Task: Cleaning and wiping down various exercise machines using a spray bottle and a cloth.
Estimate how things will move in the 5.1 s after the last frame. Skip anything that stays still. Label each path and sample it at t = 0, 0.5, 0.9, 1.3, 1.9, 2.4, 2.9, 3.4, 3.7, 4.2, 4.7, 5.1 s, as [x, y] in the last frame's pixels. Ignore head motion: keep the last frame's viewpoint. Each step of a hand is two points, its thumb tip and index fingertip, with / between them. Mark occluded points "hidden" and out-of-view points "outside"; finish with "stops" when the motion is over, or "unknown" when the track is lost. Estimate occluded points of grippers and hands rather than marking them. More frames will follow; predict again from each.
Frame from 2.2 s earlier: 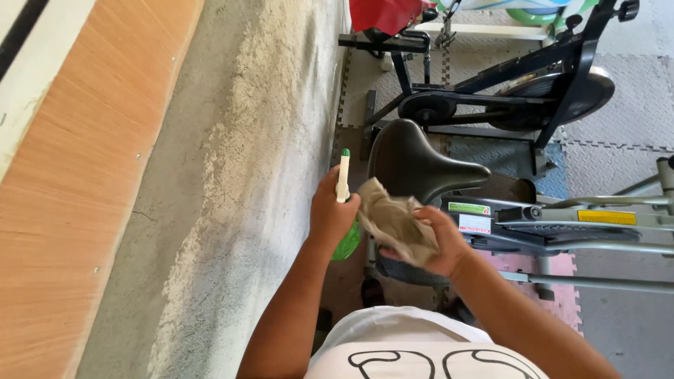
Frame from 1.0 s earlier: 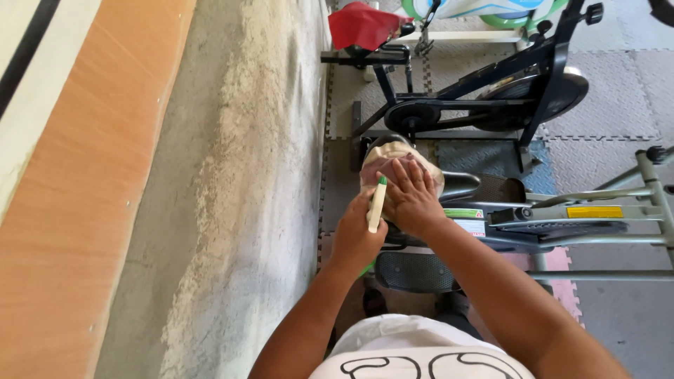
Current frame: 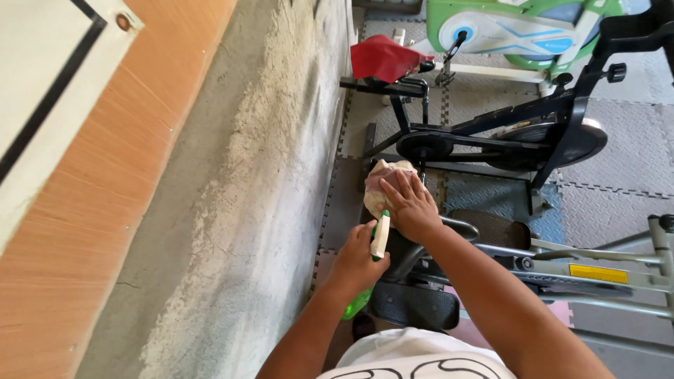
green spray bottle with white nozzle: [376, 256] [379, 253] [381, 252] [379, 251] [383, 252] [362, 264] [364, 256] [385, 257] [394, 261] [378, 268] [373, 266] [370, 254]
beige cleaning cloth: [391, 183] [388, 181] [408, 189] [416, 209] [383, 184] [379, 190] [379, 219] [431, 209] [431, 212] [403, 225] [396, 221] [386, 196]
left hand: [387, 256]/[372, 222] [388, 249]/[378, 222] [388, 251]/[377, 223] [387, 250]/[375, 223] [384, 252]/[374, 227] [371, 260]/[361, 231] [371, 250]/[366, 221] [393, 258]/[380, 225] [402, 264]/[388, 240] [388, 268]/[374, 247] [385, 271]/[377, 243] [380, 253]/[370, 231]
right hand: [383, 209]/[383, 182] [386, 189]/[392, 166] [409, 200]/[421, 184] [410, 246]/[405, 219] [384, 195]/[378, 179] [370, 224]/[361, 220] [384, 258]/[365, 235] [434, 225]/[435, 210] [438, 230]/[436, 215] [403, 271]/[390, 260] [381, 258]/[378, 229] [378, 221]/[369, 197]

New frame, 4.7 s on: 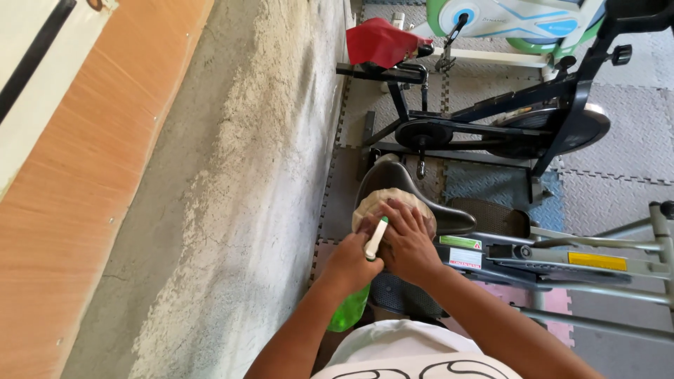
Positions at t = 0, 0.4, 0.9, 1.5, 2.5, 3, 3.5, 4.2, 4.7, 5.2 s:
green spray bottle with white nozzle: [370, 256] [367, 244] [371, 242] [366, 246] [391, 256] [390, 255] [391, 255] [344, 253] [359, 255] [360, 258]
beige cleaning cloth: [393, 211] [383, 185] [382, 166] [378, 179] [443, 212] [458, 214] [471, 214] [390, 222] [378, 179] [381, 169]
left hand: [381, 261]/[374, 233] [376, 243]/[367, 220] [377, 242]/[366, 219] [374, 247]/[365, 222] [404, 261]/[402, 239] [403, 256]/[405, 236] [403, 255]/[403, 236] [356, 246]/[352, 218] [371, 254]/[368, 232] [373, 258]/[373, 241]
right hand: [378, 248]/[374, 219] [375, 211]/[366, 186] [360, 173]/[364, 163] [356, 205]/[349, 194] [430, 201]/[440, 205] [438, 199]/[442, 211] [483, 202]/[472, 205] [365, 255]/[355, 239] [358, 192]/[355, 176] [370, 178]/[376, 156]

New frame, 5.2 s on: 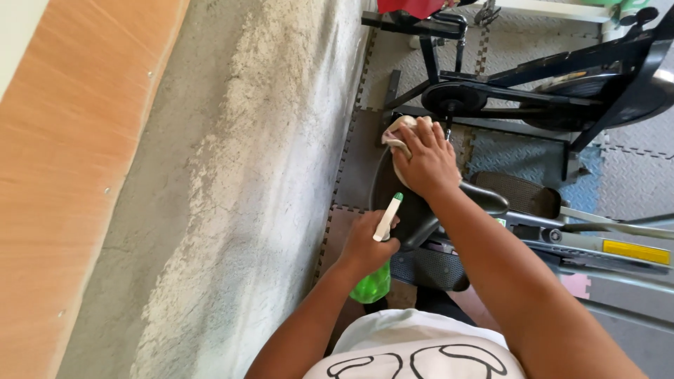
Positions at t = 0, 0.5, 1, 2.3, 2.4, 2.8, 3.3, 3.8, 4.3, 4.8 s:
green spray bottle with white nozzle: [379, 238] [379, 213] [411, 217] [407, 215] [407, 213] [406, 219] [365, 216] [372, 224] [373, 238] [348, 224]
beige cleaning cloth: [408, 141] [442, 184] [459, 183] [417, 146] [426, 146] [464, 180] [427, 198] [415, 181] [415, 157] [399, 191]
left hand: [393, 239]/[393, 221] [401, 202]/[401, 162] [423, 205]/[419, 170] [419, 202]/[414, 167] [420, 200]/[415, 166] [419, 207]/[415, 170] [380, 208]/[373, 173] [382, 220]/[375, 189] [383, 233]/[374, 206] [360, 218]/[346, 193]
right hand: [395, 151]/[404, 125] [425, 206]/[428, 176] [450, 179]/[457, 170] [409, 141]/[408, 130] [422, 137]/[430, 128] [445, 185]/[455, 164] [411, 222]/[392, 196] [385, 196]/[380, 171] [396, 140]/[399, 124] [368, 227]/[364, 201]

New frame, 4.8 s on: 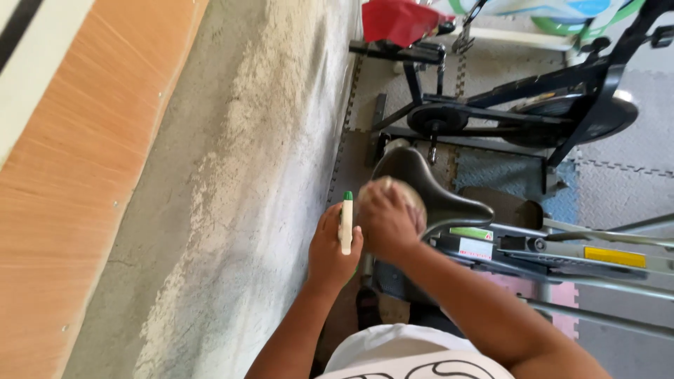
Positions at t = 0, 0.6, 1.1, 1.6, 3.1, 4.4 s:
green spray bottle with white nozzle: [345, 234] [368, 229] [368, 242] [377, 252] [355, 247] [368, 233]
beige cleaning cloth: [392, 202] [397, 194] [399, 162] [442, 195] [444, 258] [409, 154]
left hand: [356, 228]/[342, 203] [379, 219]/[363, 193] [381, 230]/[367, 205] [392, 243]/[380, 212] [370, 242]/[356, 211] [375, 224]/[361, 198]
right hand: [363, 238]/[359, 213] [368, 220]/[360, 205] [387, 144]/[391, 146] [432, 175]/[443, 183] [471, 249]/[436, 230] [368, 168]/[374, 165]

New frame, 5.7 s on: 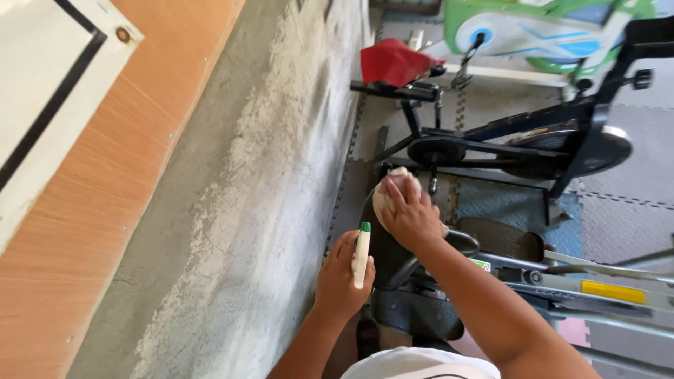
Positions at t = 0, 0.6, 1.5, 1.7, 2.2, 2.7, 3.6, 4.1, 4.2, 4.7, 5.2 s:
green spray bottle with white nozzle: [360, 264] [393, 282] [443, 328] [478, 350] outside outside outside outside outside outside outside
beige cleaning cloth: [398, 194] [459, 239] [517, 336] [562, 375] outside hidden outside hidden hidden hidden outside
left hand: [368, 259]/[358, 232] [403, 282]/[401, 247] [455, 332]/[462, 295] [490, 355]/[504, 322] outside outside outside outside outside unknown
right hand: [385, 212]/[390, 183] [451, 225]/[461, 224] [559, 328]/[527, 302] outside/[574, 336] outside unknown

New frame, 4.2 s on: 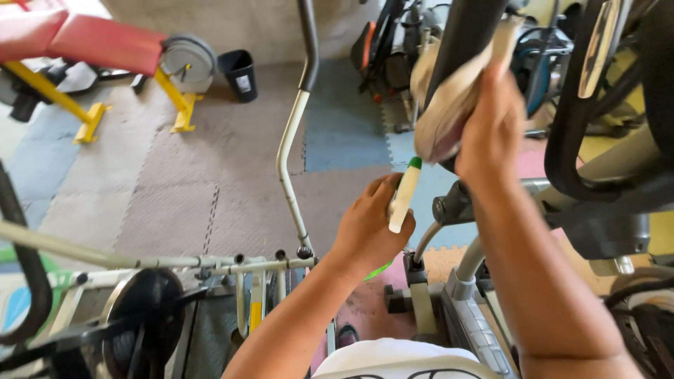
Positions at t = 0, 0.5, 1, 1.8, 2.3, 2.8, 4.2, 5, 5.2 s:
green spray bottle with white nozzle: [401, 207] [374, 193] [377, 205] [420, 230] [407, 202] [389, 136] outside [421, 41] outside
beige cleaning cloth: [453, 100] [435, 121] [464, 165] [456, 152] [445, 146] outside outside [465, 83] outside
left hand: [406, 212]/[400, 175] [383, 194]/[382, 159] [386, 206]/[385, 173] [432, 231]/[423, 196] [426, 195]/[422, 155] [414, 132]/[403, 72] outside [462, 21]/outside outside
right hand: [504, 69]/[473, 82] [435, 123]/[469, 101] [477, 154]/[472, 153] [465, 138]/[448, 132] [427, 153]/[463, 116] [442, 9]/outside outside [442, 102]/[486, 47] outside

